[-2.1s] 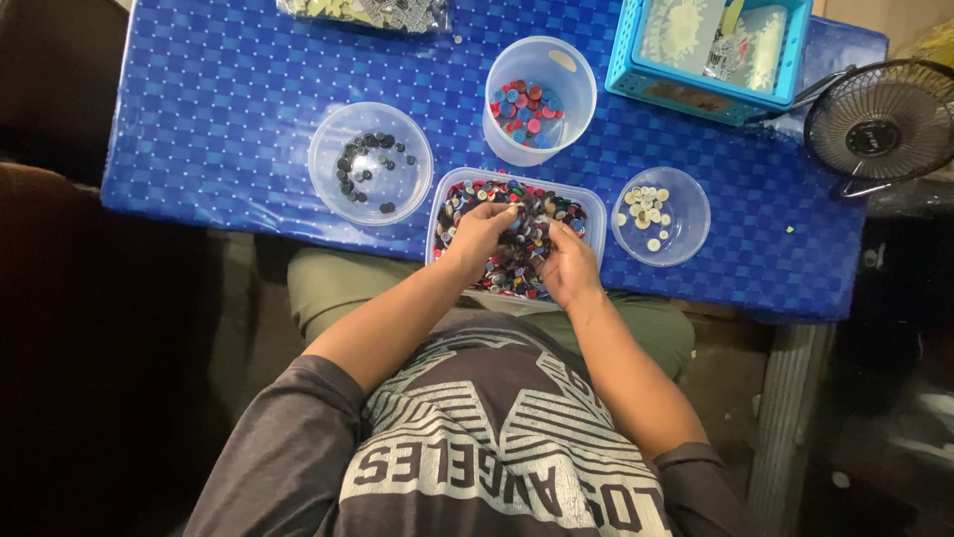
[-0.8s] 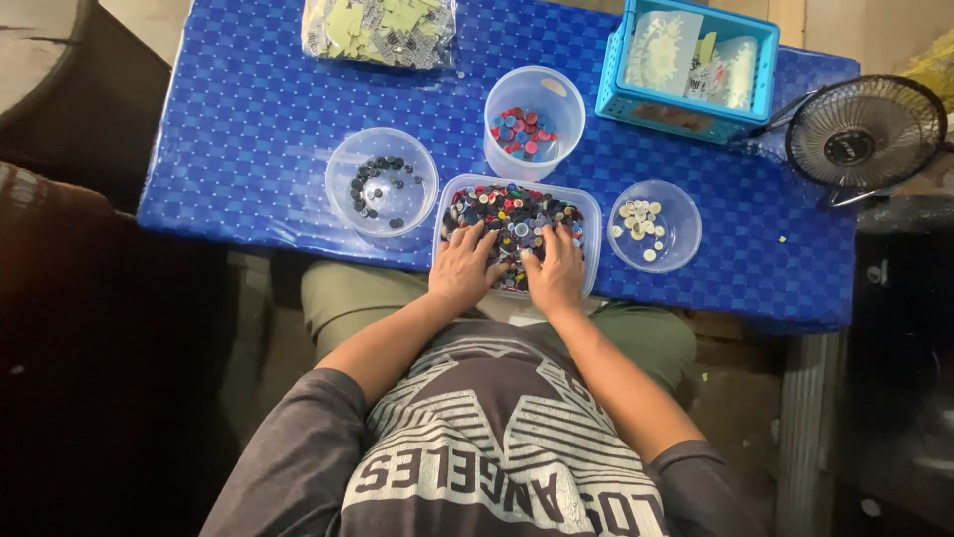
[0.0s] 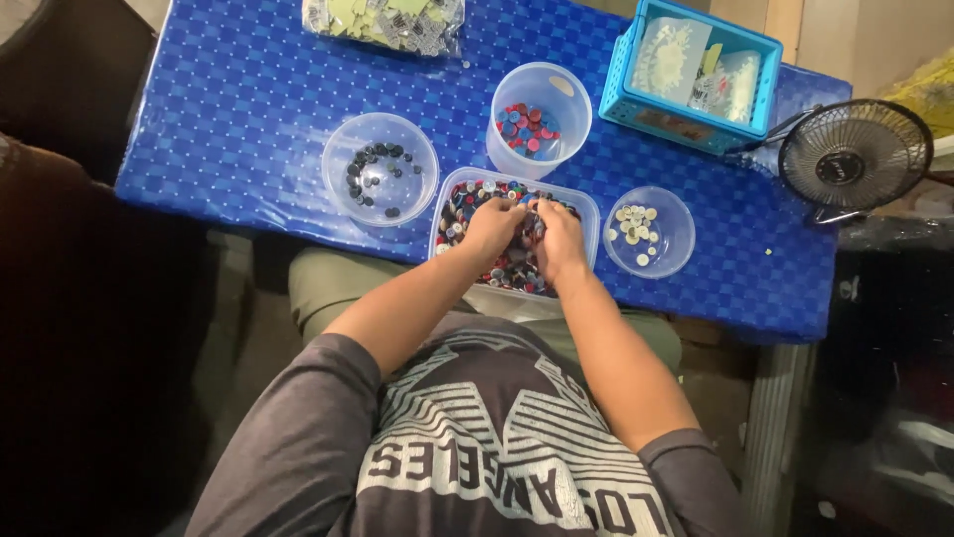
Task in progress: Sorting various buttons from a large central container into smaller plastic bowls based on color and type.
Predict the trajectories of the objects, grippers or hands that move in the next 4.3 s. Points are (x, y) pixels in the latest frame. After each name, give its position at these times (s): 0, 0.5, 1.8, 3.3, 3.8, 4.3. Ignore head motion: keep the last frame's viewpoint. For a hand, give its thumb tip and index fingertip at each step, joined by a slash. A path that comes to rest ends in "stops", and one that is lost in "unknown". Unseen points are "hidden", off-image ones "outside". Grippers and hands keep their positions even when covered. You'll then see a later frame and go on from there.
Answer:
handful of mixed buttons: hidden (524, 225) (503, 234) (498, 239) stops
left hand: (527, 208)/(522, 212) (510, 216)/(501, 202) (487, 201)/(511, 211) stops
right hand: (536, 201)/(529, 202) (542, 213)/(533, 210) (549, 213)/(547, 210) (536, 219)/(539, 222) (510, 216)/(504, 207) (506, 230)/(508, 227)

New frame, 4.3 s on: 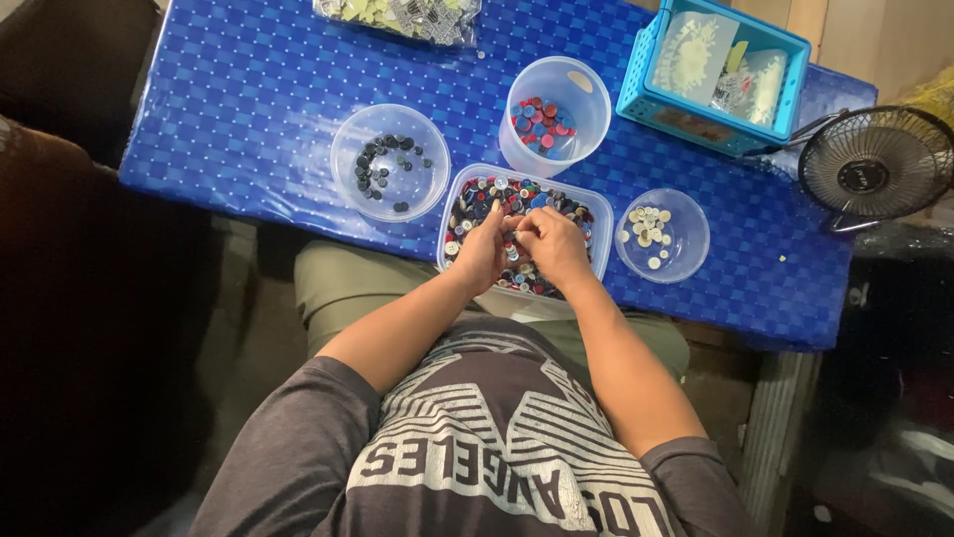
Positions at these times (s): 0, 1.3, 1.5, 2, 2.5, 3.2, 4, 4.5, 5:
left hand: (496, 206)/(525, 218) (495, 202)/(527, 217) (493, 209)/(524, 220) (491, 204)/(524, 218) (484, 197)/(525, 215) (481, 197)/(524, 216) (488, 202)/(524, 222) (485, 204)/(519, 220) (475, 197)/(517, 209)
right hand: (520, 233)/(522, 230) (595, 223)/(591, 219) (519, 233)/(519, 227) (522, 229)/(522, 230) (510, 203)/(508, 203) (496, 185)/(495, 182) (520, 242)/(528, 238) (564, 171)/(567, 175) (521, 233)/(515, 227)

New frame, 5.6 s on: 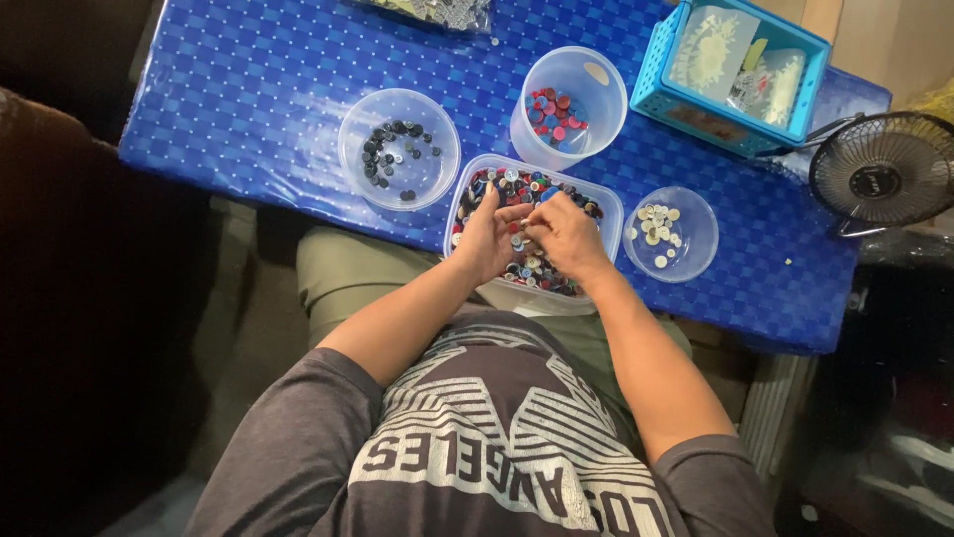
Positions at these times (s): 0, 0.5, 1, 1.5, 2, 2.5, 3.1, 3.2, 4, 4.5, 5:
small red button: hidden hidden hidden (411, 189) (411, 189) (404, 174) (403, 169) (402, 167) hidden hidden hidden
left hand: (489, 189)/(530, 207) (497, 190)/(533, 207) (496, 188)/(538, 208) (500, 194)/(529, 213) (527, 255)/(522, 272) (515, 244)/(505, 273) (512, 249)/(513, 263) (513, 245)/(511, 261) (499, 166)/(541, 191) (507, 192)/(545, 211) (508, 193)/(544, 215)
right hand: (522, 226)/(532, 223) (541, 225)/(537, 219) (537, 205)/(529, 200) (536, 203)/(529, 191) (428, 189)/(426, 185) (413, 180)/(413, 180) (417, 186)/(412, 174) (412, 176)/(412, 176) (563, 174)/(556, 169) (549, 227)/(547, 220) (566, 223)/(568, 228)

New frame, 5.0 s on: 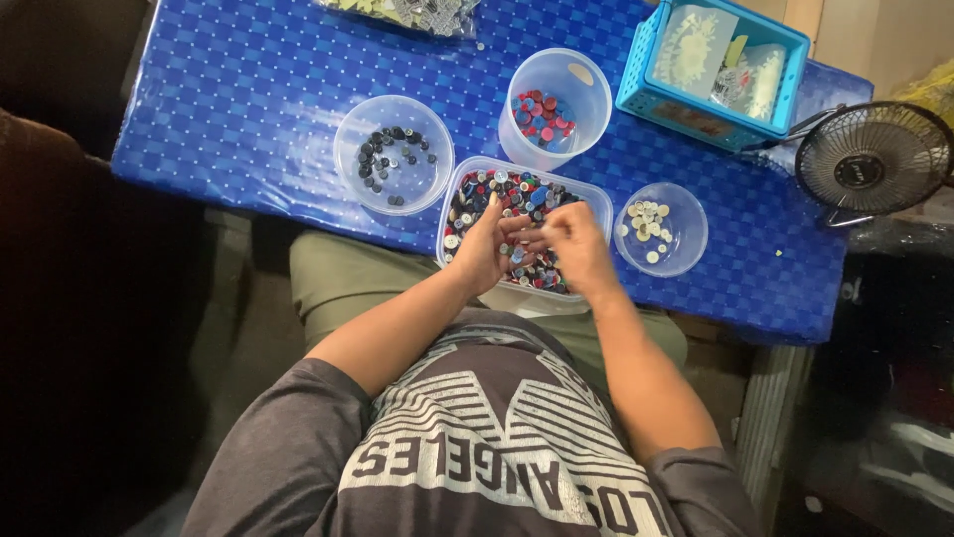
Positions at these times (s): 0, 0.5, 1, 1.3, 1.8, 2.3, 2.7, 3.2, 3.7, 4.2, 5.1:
handful of mixed buttons: (513, 248) (516, 243) (510, 247) (510, 246) (508, 244) hidden hidden hidden hidden (493, 240) (502, 243)
left hand: (491, 198)/(528, 218) (485, 194)/(530, 208) (489, 203)/(524, 216) (487, 197)/(527, 215) (488, 197)/(525, 216) (524, 224)/(520, 231) (514, 216)/(514, 227) (510, 213)/(513, 227) (505, 215)/(508, 226) (476, 195)/(509, 212) (476, 198)/(517, 210)
right hand: (549, 225)/(550, 230) (583, 232)/(579, 226) (513, 233)/(521, 236) (530, 231)/(531, 232) (542, 225)/(545, 228) (539, 228)/(537, 229) (535, 208)/(527, 202) (531, 226)/(531, 221) (593, 116)/(593, 110) (501, 133)/(493, 111) (515, 230)/(525, 234)

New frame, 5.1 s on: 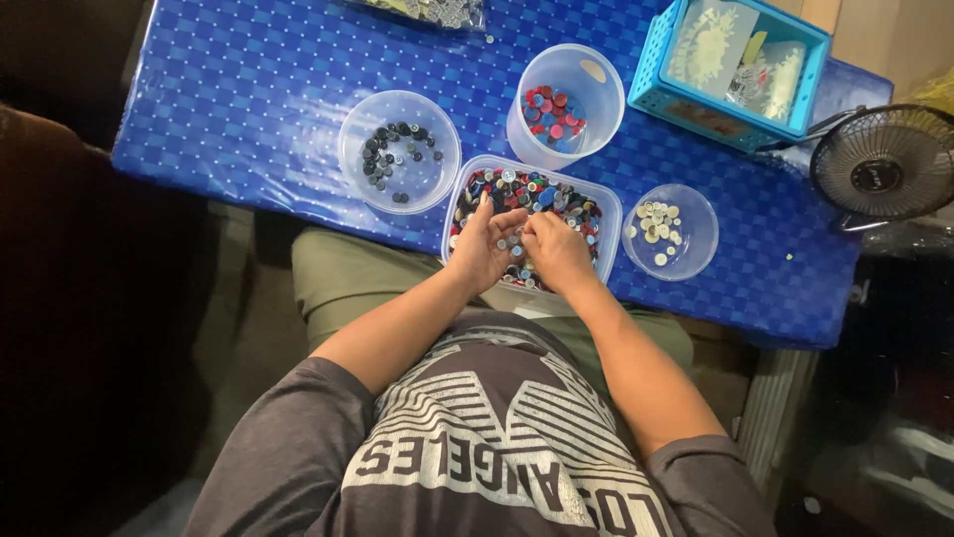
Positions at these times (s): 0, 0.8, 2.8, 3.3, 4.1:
left hand: (483, 199)/(523, 211) (520, 232)/(525, 212) (505, 226)/(507, 212) (502, 229)/(501, 225) (517, 227)/(511, 232)
right hand: (521, 232)/(531, 236) (609, 144)/(605, 125) outside (587, 248)/(580, 239) (570, 258)/(565, 247)

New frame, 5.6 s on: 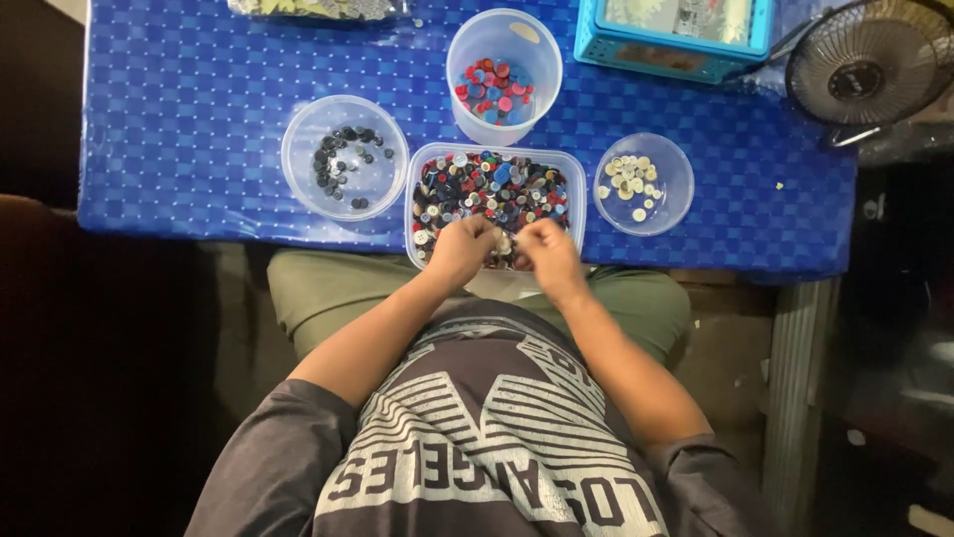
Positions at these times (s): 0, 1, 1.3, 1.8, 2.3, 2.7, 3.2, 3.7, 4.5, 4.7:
small bunch of white buttons: (511, 240) (516, 229) (530, 221) (543, 228) (627, 188) hidden hidden hidden hidden hidden
left hand: (497, 239)/(498, 240) (473, 226)/(472, 218) (456, 215)/(456, 204) (463, 216)/(463, 207) (461, 218)/(464, 206) (459, 202)/(460, 190) (462, 206)/(449, 183) (454, 216)/(450, 192) (496, 194)/(491, 185) (502, 194)/(498, 195)
right hand: (519, 237)/(517, 236) (520, 229)/(521, 228) (535, 219)/(537, 222) (545, 226)/(541, 220) (632, 205)/(635, 189) (542, 229)/(542, 212) (532, 221)/(549, 193) (505, 191)/(510, 167) (531, 198)/(530, 199) (536, 184)/(537, 187)

